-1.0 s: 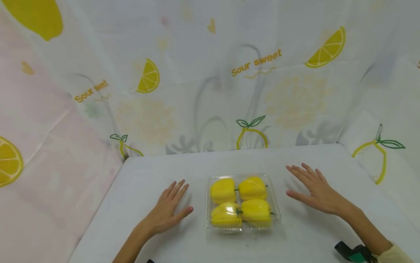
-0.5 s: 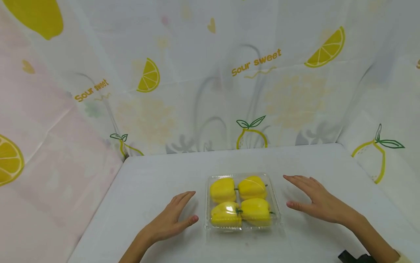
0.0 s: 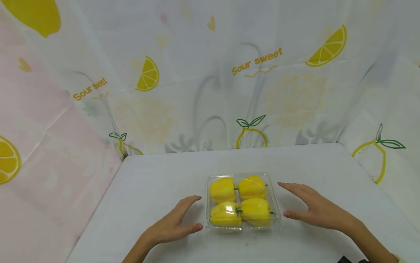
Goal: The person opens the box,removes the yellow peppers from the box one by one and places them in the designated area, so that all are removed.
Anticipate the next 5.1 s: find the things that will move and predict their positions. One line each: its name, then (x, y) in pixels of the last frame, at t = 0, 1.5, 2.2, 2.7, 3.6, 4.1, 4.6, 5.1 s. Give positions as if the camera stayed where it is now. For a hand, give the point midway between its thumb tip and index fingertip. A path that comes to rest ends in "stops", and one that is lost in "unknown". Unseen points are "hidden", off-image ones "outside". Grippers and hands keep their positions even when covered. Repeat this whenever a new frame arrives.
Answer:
left hand: (198, 211) (203, 221) (204, 224) (204, 223) (204, 224) stops
right hand: (278, 198) (274, 210) (274, 211) (274, 210) (278, 225) (280, 232) (281, 230) (285, 217)

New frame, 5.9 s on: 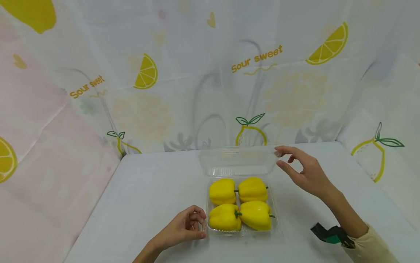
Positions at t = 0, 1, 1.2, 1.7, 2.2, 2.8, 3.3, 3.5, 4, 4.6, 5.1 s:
right hand: (274, 159) (260, 164) (260, 166) (260, 168) (264, 167) (264, 175) (264, 187) (264, 189) (263, 199) (260, 212) (257, 217)

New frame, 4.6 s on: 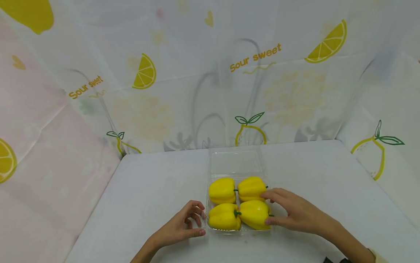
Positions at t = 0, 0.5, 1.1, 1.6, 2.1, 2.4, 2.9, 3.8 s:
yellow bell pepper: (255, 215) (255, 215) (254, 214) (255, 214) (256, 213) (256, 213) (258, 213) (273, 201)
right hand: (259, 211) (257, 216) (255, 215) (255, 214) (256, 213) (257, 213) (261, 209) (275, 199)

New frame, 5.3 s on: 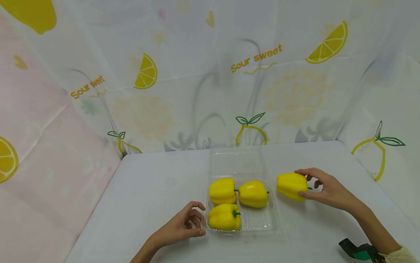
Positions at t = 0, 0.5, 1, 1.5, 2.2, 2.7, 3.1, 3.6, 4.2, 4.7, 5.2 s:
right hand: (295, 184) (294, 186) (294, 186) (295, 183) (296, 181) (294, 180) (283, 187) (270, 196) (252, 208) (239, 214) (229, 218)

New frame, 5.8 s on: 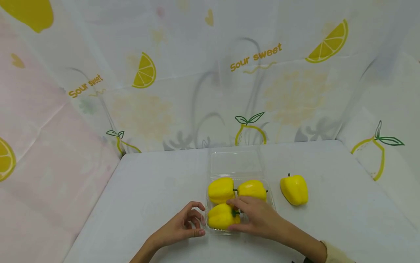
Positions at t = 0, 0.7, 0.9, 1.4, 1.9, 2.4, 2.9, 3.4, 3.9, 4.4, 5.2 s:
yellow bell pepper: (224, 217) (223, 217) (223, 216) (224, 216) (224, 215) (224, 212) (233, 210) (245, 207) (261, 201) (278, 195) (305, 184)
right hand: (224, 218) (223, 218) (223, 219) (225, 219) (227, 216) (228, 212) (239, 209) (251, 205) (267, 199) (285, 194) (312, 182)

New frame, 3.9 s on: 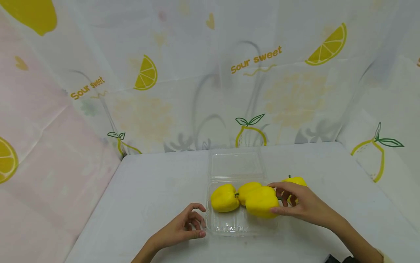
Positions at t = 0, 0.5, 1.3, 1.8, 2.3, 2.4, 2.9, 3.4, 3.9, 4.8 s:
yellow bell pepper: (262, 202) (278, 196) (305, 185) (317, 182) (323, 181) (324, 181) (324, 186) stops
right hand: (268, 200) (285, 195) (313, 183) (325, 178) (331, 177) (332, 179) (331, 182) (328, 184) (330, 183) (324, 181)

